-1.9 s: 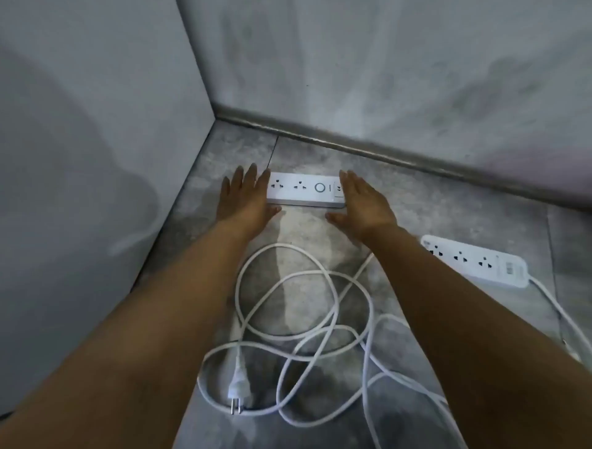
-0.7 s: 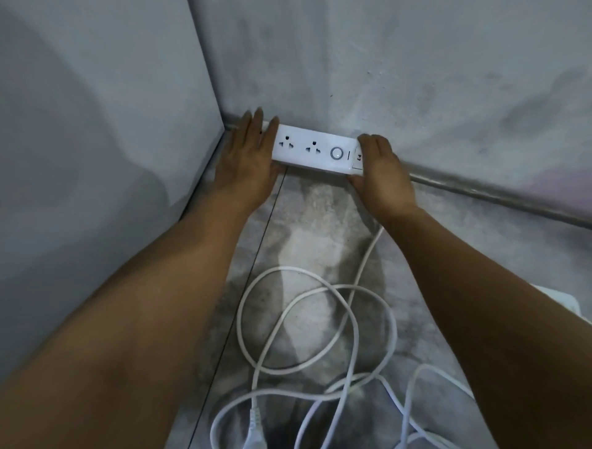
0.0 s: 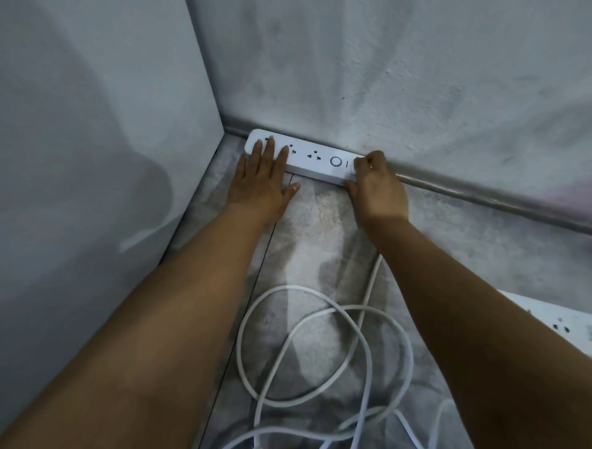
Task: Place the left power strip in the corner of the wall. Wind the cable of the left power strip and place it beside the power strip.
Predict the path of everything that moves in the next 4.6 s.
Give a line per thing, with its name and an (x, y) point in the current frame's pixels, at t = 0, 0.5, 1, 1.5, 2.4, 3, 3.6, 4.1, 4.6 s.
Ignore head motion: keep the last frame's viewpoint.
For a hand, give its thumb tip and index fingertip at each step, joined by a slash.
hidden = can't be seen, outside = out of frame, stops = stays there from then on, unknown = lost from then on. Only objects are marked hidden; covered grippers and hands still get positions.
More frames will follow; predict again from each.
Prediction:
white power strip with round button: (310, 157) (313, 160) (316, 192) stops
white power cable with plug: (319, 361) (319, 361) (319, 361) (319, 361) (307, 389) (350, 422) outside outside (350, 437)
left hand: (295, 181)/(281, 143) (301, 175)/(285, 136) (291, 268)/(272, 222) (244, 353)/(225, 298) (277, 351)/(272, 305) (302, 304)/(278, 309) outside/(509, 434) unknown
right hand: (349, 182)/(360, 171) (362, 192)/(367, 161) (347, 297)/(350, 254) (282, 417)/(257, 386) (386, 334)/(393, 324) (519, 276)/(547, 341) (572, 230)/outside (555, 248)/(463, 308) outside

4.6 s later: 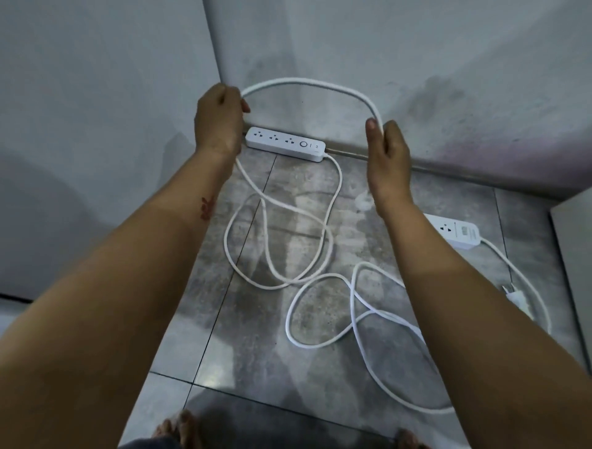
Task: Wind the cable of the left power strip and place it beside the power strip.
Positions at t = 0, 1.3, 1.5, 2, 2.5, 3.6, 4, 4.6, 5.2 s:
white power cable with plug: (291, 204) (305, 214) (308, 216) (314, 194) (310, 222) (319, 205) (316, 208) (325, 195) (324, 201)
left hand: (232, 98)/(244, 111) (273, 163)/(279, 182) (290, 172)/(305, 178) (298, 150)/(311, 157) (314, 160)/(322, 194) (306, 152)/(311, 170) (312, 154)/(310, 173) (311, 162)/(316, 174) (314, 160)/(325, 176)
right hand: (369, 121)/(380, 148) (371, 149)/(368, 156) (357, 159)/(356, 159) (312, 180)/(316, 189) (321, 155)/(332, 160) (358, 162)/(347, 174) (332, 167)/(333, 184) (351, 166)/(346, 181) (341, 171)/(345, 179)

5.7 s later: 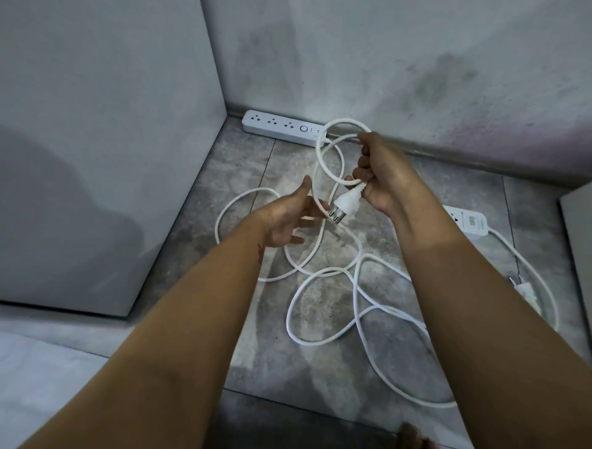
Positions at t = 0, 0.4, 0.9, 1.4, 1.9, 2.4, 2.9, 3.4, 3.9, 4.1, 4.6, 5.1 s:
white power cable with plug: (335, 176) (336, 178) (338, 180) (340, 176) (352, 154) (329, 166) (324, 182) (323, 211) (336, 191) (333, 183) (327, 196) (352, 173)
left hand: (307, 174)/(329, 211) (301, 159)/(319, 170) (311, 149)/(322, 171) (315, 151)/(325, 175) (326, 193)/(333, 228) (299, 159)/(329, 171) (297, 161)/(312, 162) (319, 181)/(326, 196) (325, 185)/(324, 201) (320, 160)/(320, 174) (326, 162)/(325, 175) (321, 164)/(318, 210)
right hand: (357, 140)/(359, 146) (382, 141)/(371, 155) (355, 157)/(353, 162) (368, 153)/(363, 172) (387, 137)/(375, 154) (333, 165)/(321, 180) (346, 170)/(349, 174) (331, 192)/(336, 180) (358, 174)/(363, 176) (353, 174)/(357, 178) (340, 176)/(338, 187) (381, 155)/(373, 162)

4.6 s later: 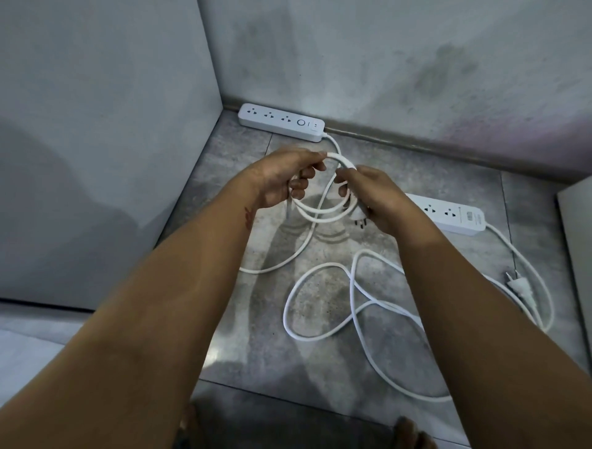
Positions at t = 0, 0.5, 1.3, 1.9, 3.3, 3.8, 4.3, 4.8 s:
white power cable with plug: (324, 190) (349, 167) (328, 173) (318, 186) (322, 179) (323, 187) (334, 173) (340, 172)
left hand: (324, 155)/(322, 169) (318, 157)/(315, 204) (304, 135)/(315, 162) (309, 146)/(307, 168) (300, 136)/(304, 158) (317, 138)/(322, 162) (299, 139)/(319, 188) (304, 144)/(317, 165)
right hand: (338, 170)/(336, 181) (379, 148)/(371, 156) (350, 161)/(347, 175) (364, 167)/(364, 170) (338, 173)/(332, 165) (337, 173)/(336, 175) (362, 129)/(355, 151) (382, 144)/(370, 159)

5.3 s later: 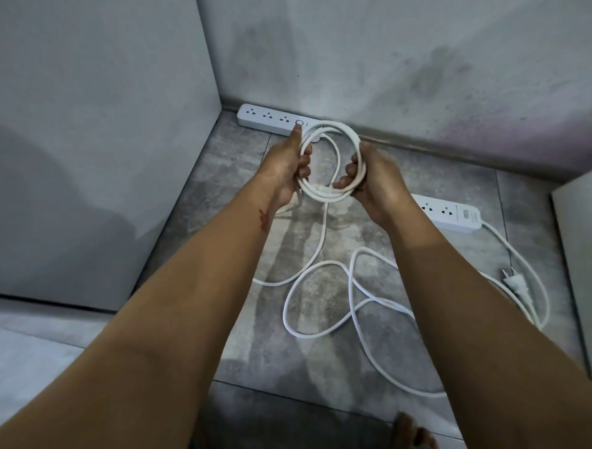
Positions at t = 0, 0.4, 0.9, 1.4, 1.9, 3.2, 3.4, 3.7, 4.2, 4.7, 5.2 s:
white power cable with plug: (330, 164) (329, 181) (349, 151) (326, 156) (304, 206) (315, 199) (330, 176) (331, 166) (324, 185) (342, 148) (319, 167)
left hand: (300, 127)/(311, 152) (318, 132)/(331, 156) (299, 155)/(317, 194) (290, 144)/(311, 160) (294, 142)/(306, 178) (307, 152)/(316, 173) (296, 151)/(307, 189) (293, 144)/(313, 163) (307, 153)/(322, 165) (301, 145)/(320, 184) (289, 137)/(306, 160)
right hand: (359, 143)/(349, 160) (342, 135)/(343, 163) (393, 117)/(379, 136) (352, 158)/(336, 172) (314, 188)/(325, 140) (324, 155)/(328, 174) (365, 142)/(355, 160) (369, 153)/(351, 164) (342, 148)/(335, 170) (376, 127)/(363, 141) (337, 172)/(351, 172)

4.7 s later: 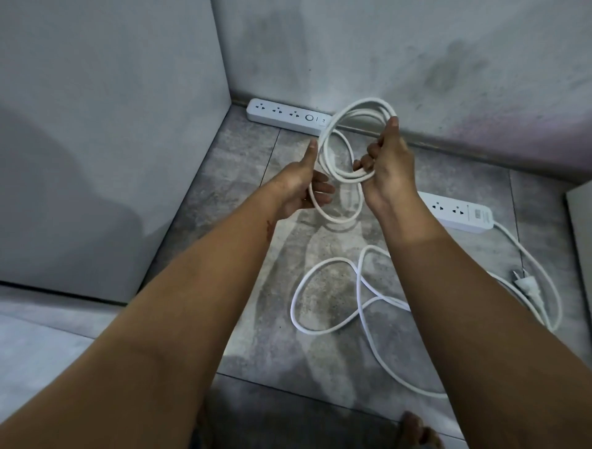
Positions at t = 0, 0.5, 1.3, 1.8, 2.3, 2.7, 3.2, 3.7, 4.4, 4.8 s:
white power cable with plug: (353, 144) (329, 163) (328, 181) (334, 161) (343, 152) (341, 157) (345, 152) (351, 138) (341, 138) (340, 135)
left hand: (312, 140)/(330, 180) (300, 131)/(316, 156) (306, 124)/(323, 162) (319, 119)/(324, 143) (338, 111)/(339, 138) (342, 113)/(339, 138) (313, 110)/(343, 150) (295, 125)/(329, 149) (333, 145)/(316, 111) (331, 135)/(318, 105)
right hand: (389, 122)/(376, 137) (347, 168)/(361, 168) (343, 162)/(354, 164) (344, 153)/(350, 163) (365, 136)/(366, 146) (355, 147)/(362, 144) (359, 132)/(358, 139) (365, 138)/(359, 143) (345, 149)/(358, 157) (346, 143)/(331, 158)

